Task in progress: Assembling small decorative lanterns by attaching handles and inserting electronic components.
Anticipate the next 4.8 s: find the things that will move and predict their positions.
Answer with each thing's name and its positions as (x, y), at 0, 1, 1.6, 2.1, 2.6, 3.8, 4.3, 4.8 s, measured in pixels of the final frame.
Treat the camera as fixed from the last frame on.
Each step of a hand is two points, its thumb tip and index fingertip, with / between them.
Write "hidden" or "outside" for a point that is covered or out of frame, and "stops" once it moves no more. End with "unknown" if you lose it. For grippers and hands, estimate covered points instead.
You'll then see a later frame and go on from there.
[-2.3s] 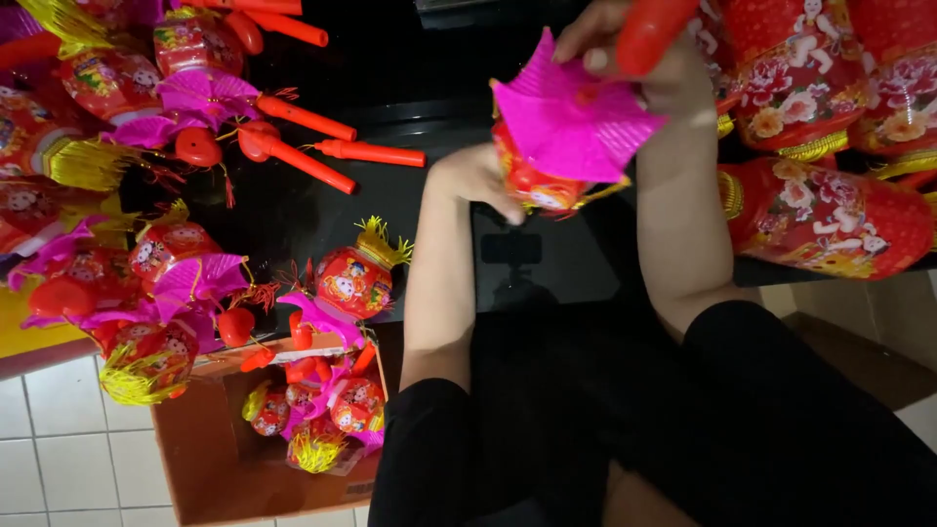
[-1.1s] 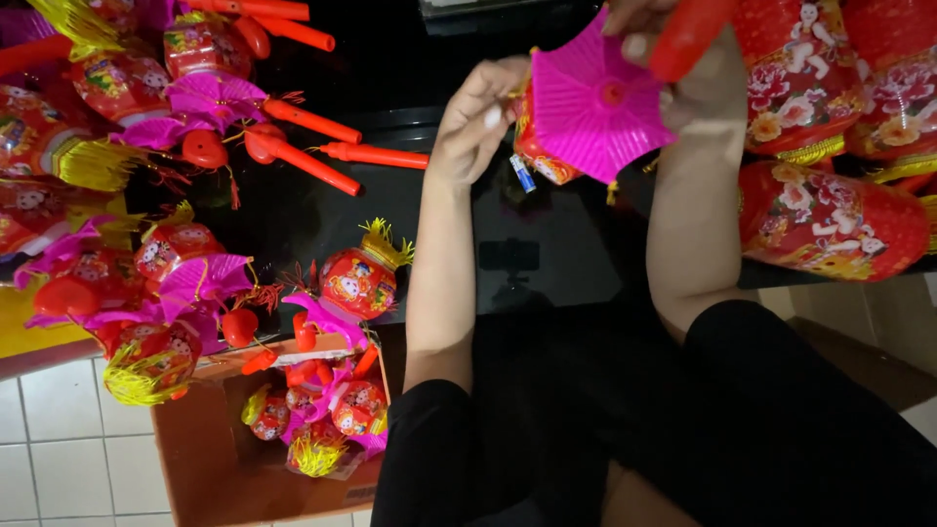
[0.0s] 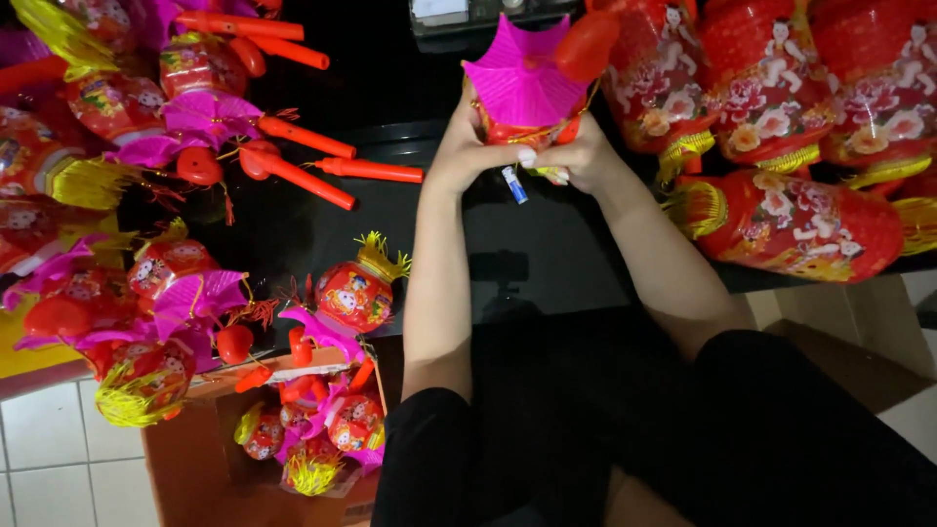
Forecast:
small red lantern with pink roof: (524, 100) (486, 149) (445, 166) (468, 143) stops
red lantern handle tube: (568, 132) (568, 137) (556, 124) (543, 127) (530, 133) (539, 159) (519, 130) (518, 122)
left hand: (532, 152)/(501, 63) (453, 172)/(475, 111) (428, 139)/(426, 138) (546, 126)/(547, 193) (503, 96)/(525, 76) (513, 136)/(514, 109) (481, 109)/(476, 96) (464, 104)/(458, 97)
right hand: (523, 163)/(557, 164) (546, 176)/(528, 185) (550, 102)/(527, 94) (541, 116)/(535, 136) (530, 121)/(525, 156) (530, 135)/(530, 168) (514, 144)/(514, 125) (530, 130)/(542, 124)

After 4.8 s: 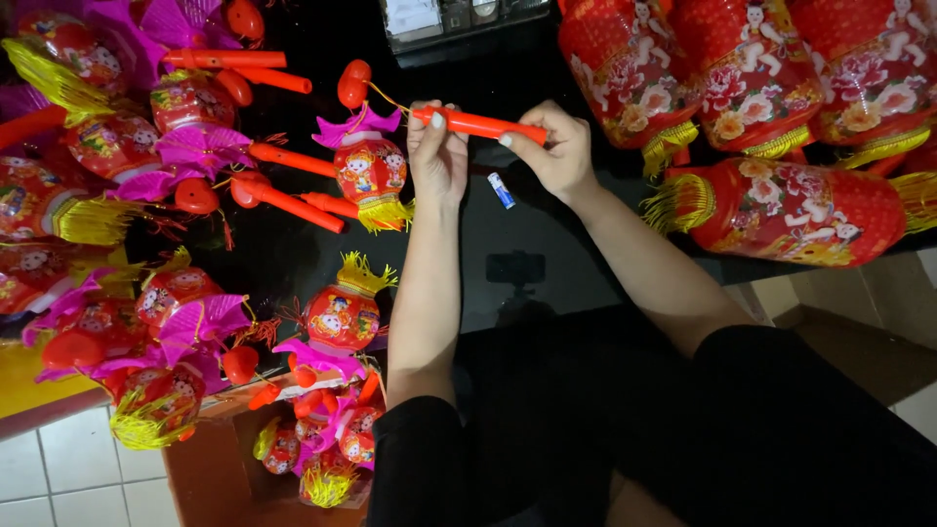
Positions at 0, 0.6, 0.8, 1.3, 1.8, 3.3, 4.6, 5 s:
red lantern handle tube: (495, 129) (492, 117) (503, 124) (504, 125) (490, 120) (488, 159) (468, 145) (468, 145)
blue and white battery: (501, 190) (501, 190) (501, 190) (501, 190) (501, 190) (531, 106) hidden hidden
left hand: (440, 116)/(434, 109) (441, 111)/(439, 105) (449, 115)/(442, 108) (450, 106)/(444, 111) (468, 112)/(453, 117) (507, 155)/(472, 150) (470, 116)/(461, 131) (470, 118)/(461, 132)
right hand: (506, 135)/(517, 129) (512, 126)/(511, 105) (525, 114)/(509, 115) (511, 123)/(510, 114) (497, 137)/(496, 119) (549, 94)/(555, 85) (550, 180)/(528, 158) (514, 148)/(518, 122)

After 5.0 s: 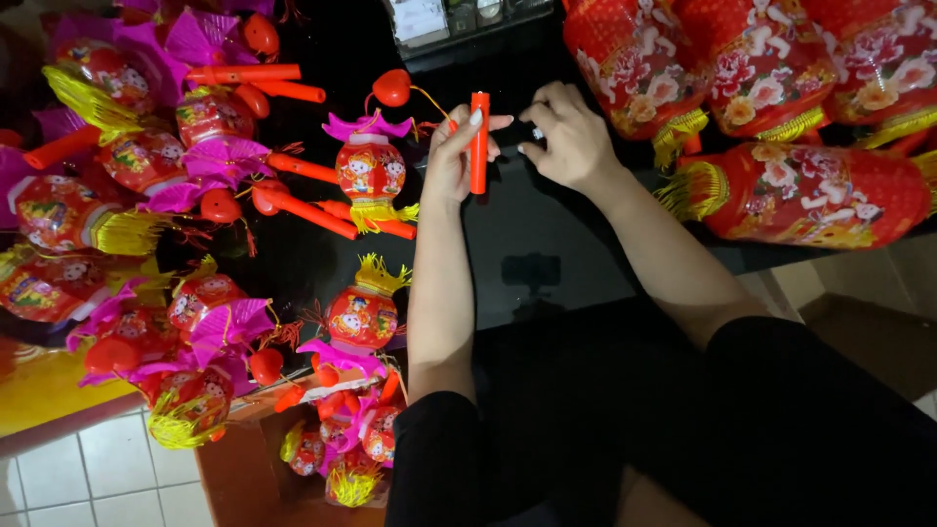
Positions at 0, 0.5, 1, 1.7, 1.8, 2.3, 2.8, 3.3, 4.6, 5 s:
red lantern handle tube: (479, 143) (485, 146) (497, 168) (499, 169) (500, 168) (497, 166) (500, 171) (486, 139) (494, 143) (496, 146)
blue and white battery: (537, 133) (541, 112) (545, 86) (536, 101) (530, 106) (538, 103) (528, 111) (473, 91) hidden hidden
left hand: (480, 116)/(471, 131) (488, 120)/(478, 133) (511, 157)/(482, 156) (510, 160)/(485, 158) (512, 160)/(486, 159) (510, 155)/(483, 154) (516, 163)/(484, 158) (490, 122)/(465, 137) (431, 106)/(448, 107) (444, 103)/(455, 112)
right hand: (524, 145)/(527, 119) (531, 150)/(520, 142) (564, 82)/(564, 66) (553, 89)/(557, 77) (545, 100)/(549, 80) (553, 90)/(554, 79) (541, 99)/(543, 86) (498, 150)/(506, 90) (497, 155)/(491, 132) (494, 157)/(490, 133)

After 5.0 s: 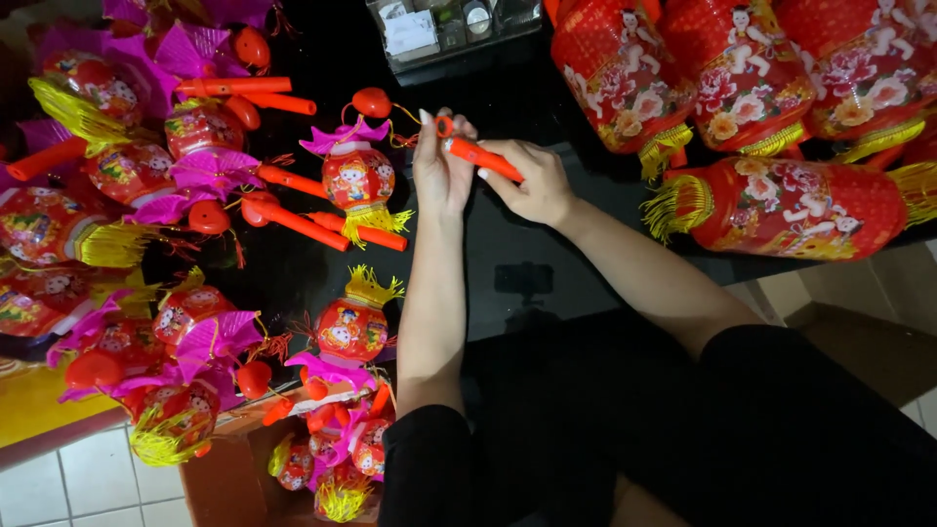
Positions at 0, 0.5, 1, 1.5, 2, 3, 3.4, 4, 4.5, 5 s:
small red lantern with pink roof: (359, 176) (359, 176) (359, 176) (359, 176) (359, 176) (359, 176) (359, 176) (434, 171) (489, 213) (501, 222)
red lantern handle tube: (486, 160) (493, 143) (489, 137) (500, 157) (489, 139) (514, 187) (550, 188) (570, 170) (557, 185) (546, 196)
left hand: (434, 117)/(445, 126) (454, 120)/(451, 120) (470, 121)/(458, 97) (471, 125)/(460, 100) (475, 130)/(462, 105) (492, 197)/(495, 153) (545, 248)/(540, 194) (457, 188)/(416, 140) (463, 203)/(472, 185) (515, 238)/(492, 196)
right hand: (484, 170)/(480, 147) (492, 154)/(490, 130) (500, 140)/(497, 130) (502, 141)/(489, 155) (498, 148)/(489, 132) (515, 168)/(501, 208) (557, 170)/(531, 179) (579, 154)/(546, 164) (561, 165)/(532, 172) (553, 173)/(530, 181)

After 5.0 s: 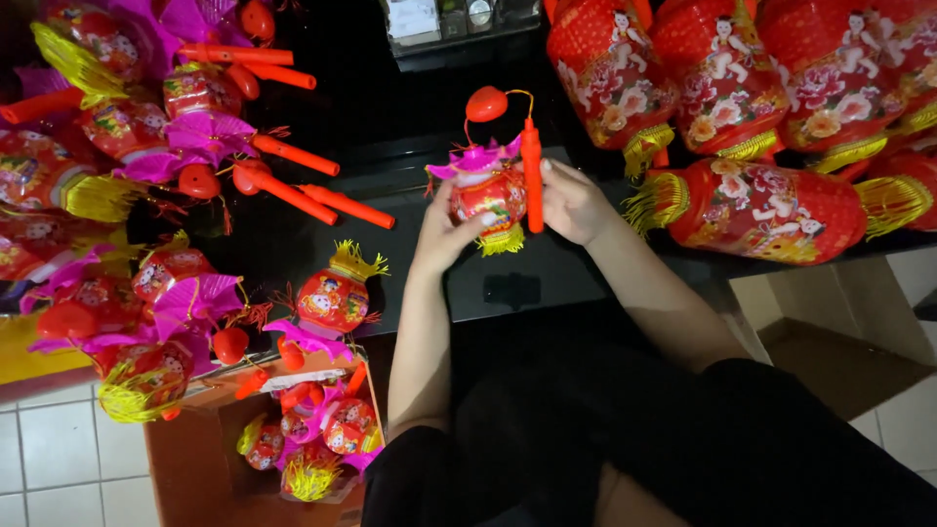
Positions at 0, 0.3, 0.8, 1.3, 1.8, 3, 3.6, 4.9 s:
small red lantern with pink roof: (486, 193) (487, 190) (492, 202) (497, 209) (525, 221) (531, 182) (515, 189) (521, 187)
red lantern handle tube: (533, 183) (540, 171) (534, 178) (554, 202) hidden (598, 156) (587, 171) (573, 196)
left hand: (500, 221)/(481, 179) (515, 229)/(474, 172) (497, 250)/(470, 188) (515, 252)/(468, 176) (478, 204)/(519, 202) (499, 236)/(491, 242) (529, 242)/(492, 165) (517, 250)/(498, 174)
right hand: (541, 161)/(519, 168) (532, 186)/(533, 172) (527, 219)/(541, 206) (546, 217)/(552, 191) (539, 194)/(536, 156) (573, 165)/(568, 157) (546, 182)/(568, 161) (518, 234)/(556, 139)

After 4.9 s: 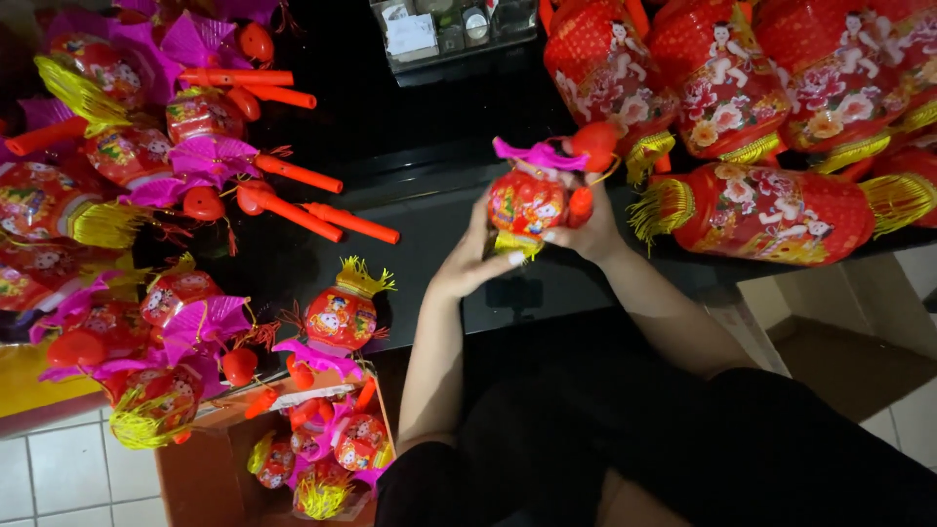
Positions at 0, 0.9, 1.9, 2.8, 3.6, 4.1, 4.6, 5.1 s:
small red lantern with pink roof: (529, 199) (455, 186) (441, 175) (427, 197) (408, 204) stops
red lantern handle tube: (580, 205) (576, 185) (535, 208) (545, 177) (550, 185) (536, 171) stops
left hand: (525, 260)/(504, 185) (445, 210)/(463, 180) (461, 207)/(414, 175) (467, 218)/(396, 212) (544, 175)/(538, 154) (525, 163)/(528, 142) (495, 152)/(501, 137) (493, 149)/(500, 138)
right hand: (526, 245)/(561, 149) (581, 163)/(551, 141) (530, 209)/(529, 196) (539, 194)/(538, 164) (555, 174)/(544, 174) (550, 177)/(545, 182) (552, 179)/(555, 188) (547, 189)/(554, 186)

